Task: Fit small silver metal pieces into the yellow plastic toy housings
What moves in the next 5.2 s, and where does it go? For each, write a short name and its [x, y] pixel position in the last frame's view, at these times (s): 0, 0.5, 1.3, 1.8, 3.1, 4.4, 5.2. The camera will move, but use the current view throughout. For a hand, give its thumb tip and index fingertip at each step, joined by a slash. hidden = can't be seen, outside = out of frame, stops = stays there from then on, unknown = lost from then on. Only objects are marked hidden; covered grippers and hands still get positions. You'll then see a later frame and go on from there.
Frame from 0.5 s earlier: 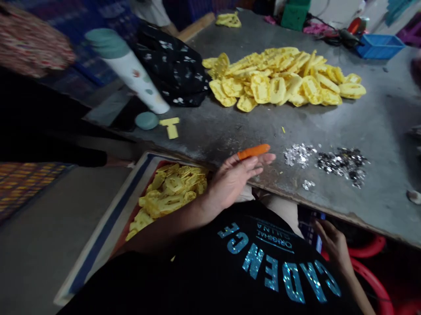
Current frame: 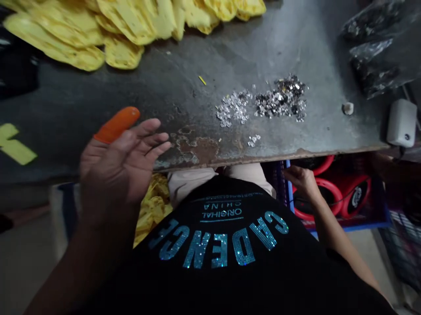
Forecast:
black floral cloth bag: [16, 63] [16, 63] outside outside outside outside outside
left hand: [145, 134]/[139, 117] [93, 129]/[108, 126] [25, 103]/[24, 104] [8, 73]/[5, 80] outside outside outside
right hand: [284, 172]/[283, 177] [191, 86]/[179, 70] [58, 55]/[38, 43] outside [35, 44]/[45, 63] outside outside

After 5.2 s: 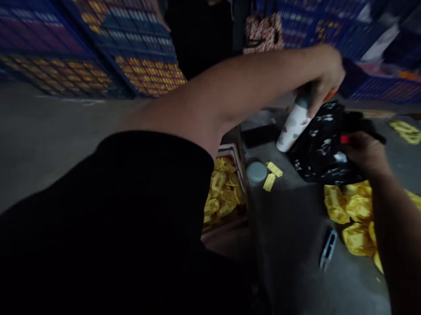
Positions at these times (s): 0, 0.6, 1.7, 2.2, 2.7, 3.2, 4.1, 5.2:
white tumbler with teal top: [295, 123] [294, 128] [302, 106] stops
red tape roll: [345, 140] [345, 140] [376, 134] outside outside outside outside outside
left hand: [309, 121]/[288, 123] [325, 115]/[333, 95] [362, 84]/[348, 70] outside unknown
right hand: [342, 145]/[344, 139] [339, 144]/[342, 142] [383, 136]/[379, 142] outside unknown

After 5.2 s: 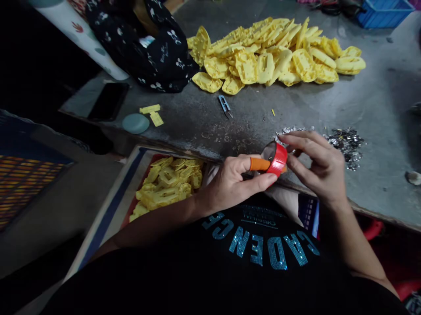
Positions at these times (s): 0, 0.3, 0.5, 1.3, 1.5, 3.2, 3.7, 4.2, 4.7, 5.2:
blue thread snips: [226, 106] [226, 106] [226, 106] [226, 106] [226, 106] [226, 106] [226, 106] [226, 106] [220, 126] [209, 162]
red tape roll: [275, 159] [266, 160] [263, 158] [257, 162] [258, 162] [212, 173] [152, 178] [141, 172] [137, 161] [185, 172]
left hand: [278, 177]/[279, 173] [274, 176]/[272, 179] [275, 174]/[270, 181] [269, 177]/[257, 190] [267, 177]/[259, 188] [184, 154]/[187, 152] [105, 182]/[128, 210] [87, 180]/[124, 204] [107, 172]/[117, 193] [165, 193]/[176, 200]
right hand: [284, 157]/[276, 144] [286, 170]/[284, 162] [285, 169]/[283, 163] [276, 167]/[282, 177] [280, 166]/[283, 172] unknown

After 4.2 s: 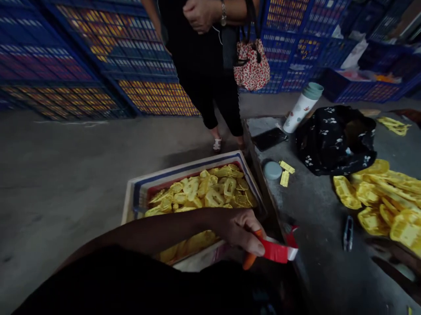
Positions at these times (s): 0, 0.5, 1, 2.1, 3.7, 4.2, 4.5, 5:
blue thread snips: [348, 233] [352, 289] outside outside hidden hidden hidden outside
red tape roll: [273, 250] [269, 225] [296, 289] outside [344, 134] stops
strip of red tape: hidden hidden hidden hidden hidden outside outside [316, 248]
left hand: [269, 260]/[245, 267] [268, 242]/[253, 259] outside outside [360, 144]/[355, 138] outside unknown

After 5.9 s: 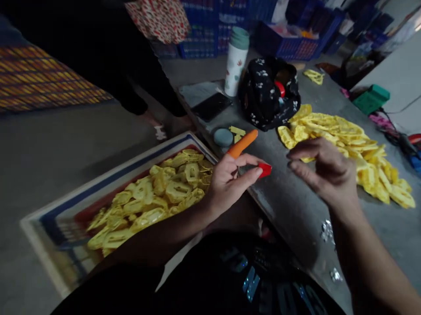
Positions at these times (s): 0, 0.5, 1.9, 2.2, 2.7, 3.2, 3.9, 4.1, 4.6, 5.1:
strip of red tape: [264, 170] [332, 255] [353, 298] [365, 294] [346, 295] [347, 312] [344, 293] [352, 298] [345, 302] [330, 301]
left hand: [265, 165]/[266, 165] [335, 258]/[341, 237] [391, 311]/[369, 287] [383, 295]/[362, 282] outside [333, 299]/[333, 292] [362, 284]/[352, 274] [362, 300]/[364, 302] outside/[347, 305] outside/[333, 299]
right hand: [291, 159]/[292, 152] [334, 255]/[342, 263] [349, 303]/[388, 297] [345, 298]/[354, 296] [331, 268]/[330, 268] outside [358, 302]/[366, 302] [344, 313]/[344, 277] [340, 299]/[333, 292] [316, 299]/[317, 287]

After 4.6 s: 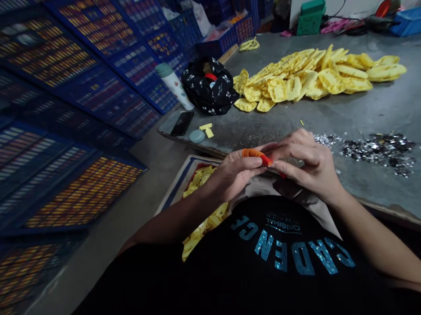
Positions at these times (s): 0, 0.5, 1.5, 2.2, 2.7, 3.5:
strip of red tape: [268, 162] [270, 171] [263, 163] [269, 153] [268, 150] [265, 153]
left hand: [265, 160]/[267, 162] [272, 175]/[272, 170] [257, 168]/[267, 164] [263, 160]/[267, 155] [265, 151]/[269, 142] [263, 152]/[265, 151]
right hand: [268, 164]/[267, 164] [267, 178]/[260, 169] [262, 176]/[260, 178] [273, 176]/[269, 173] [273, 165]/[263, 165] [272, 153]/[274, 155]

